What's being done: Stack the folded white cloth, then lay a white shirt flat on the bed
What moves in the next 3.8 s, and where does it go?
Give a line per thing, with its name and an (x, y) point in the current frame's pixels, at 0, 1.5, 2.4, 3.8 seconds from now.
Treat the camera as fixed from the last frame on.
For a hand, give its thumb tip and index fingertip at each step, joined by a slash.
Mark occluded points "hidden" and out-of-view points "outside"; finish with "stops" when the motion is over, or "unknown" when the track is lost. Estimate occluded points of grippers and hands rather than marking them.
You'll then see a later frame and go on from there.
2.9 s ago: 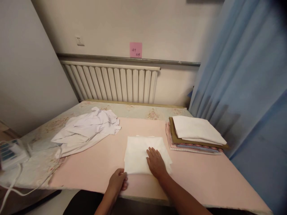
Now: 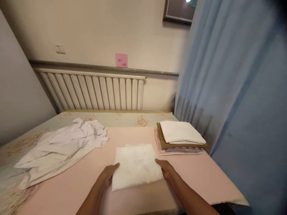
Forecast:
folded white cloth: (137, 165) (180, 121) (175, 133) (174, 129)
right hand: (154, 160)/(155, 163) (196, 117)/(196, 115) (185, 121)/(185, 116) (161, 138)/(160, 134)

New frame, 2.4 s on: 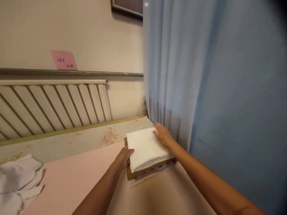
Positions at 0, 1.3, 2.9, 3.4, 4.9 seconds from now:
folded white cloth: (147, 148) (130, 165) stops
white collared shirt: (19, 180) (19, 180) (47, 176) (47, 175) (97, 180)
left hand: (137, 150)/(135, 147) outside outside outside outside
right hand: (154, 133)/(153, 126) (122, 170)/(123, 162) outside outside outside

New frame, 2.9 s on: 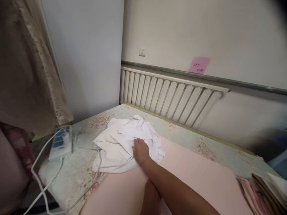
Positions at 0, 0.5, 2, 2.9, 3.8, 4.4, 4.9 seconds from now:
white collared shirt: (140, 134) (140, 134) (170, 169) (173, 172) (172, 175) (173, 178) (183, 199)
left hand: (156, 177)/(159, 176) (158, 174)/(161, 175) (193, 206)/(192, 206) (173, 187)/(172, 186) (173, 189)/(170, 189) (168, 186)/(167, 183) unknown
right hand: (135, 147)/(134, 142) (145, 143)/(142, 143) (200, 210)/(194, 213) outside (210, 184)/(211, 185) (216, 199)/(214, 197) outside

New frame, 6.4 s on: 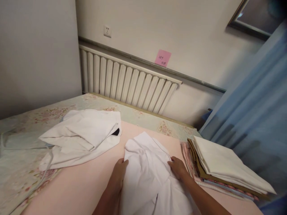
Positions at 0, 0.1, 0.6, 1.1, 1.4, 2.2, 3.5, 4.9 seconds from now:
white collared shirt: (150, 176) (150, 176) (152, 179) (152, 184) (152, 185) (152, 185) (152, 184) (154, 185)
right hand: (170, 162)/(170, 162) (172, 164)/(172, 165) (178, 172)/(178, 175) (183, 204)/(189, 209) (183, 208)/(189, 213) (183, 207)/(189, 212) (182, 176)/(184, 181) (158, 150)/(159, 147)

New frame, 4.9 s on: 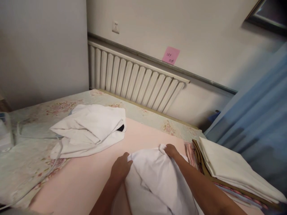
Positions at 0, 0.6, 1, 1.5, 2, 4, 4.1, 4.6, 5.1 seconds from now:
white collared shirt: (157, 182) (161, 188) (162, 191) (163, 189) (158, 168) (165, 180) (166, 182) (170, 185) (169, 185)
right hand: (161, 148)/(163, 145) (184, 163)/(181, 159) (201, 200)/(201, 205) (199, 197)/(192, 192) (172, 115)/(170, 116) outside outside outside outside

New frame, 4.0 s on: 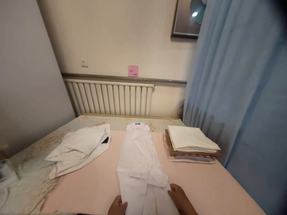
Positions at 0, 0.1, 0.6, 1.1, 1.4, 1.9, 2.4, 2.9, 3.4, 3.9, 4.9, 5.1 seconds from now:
white collared shirt: (140, 167) (140, 168) (142, 169) (142, 169) (142, 169) (141, 173) (142, 173) (142, 172) (142, 173) (141, 172) stops
right hand: (170, 192)/(170, 194) (170, 192)/(171, 194) (171, 191)/(169, 194) (170, 191)/(169, 193) (170, 192)/(169, 194) (170, 192)/(169, 194) (170, 192)/(168, 193) (170, 193)/(168, 193) (170, 192)/(168, 193) (170, 192)/(168, 193) (164, 180)/(164, 181) (164, 180)/(166, 185)

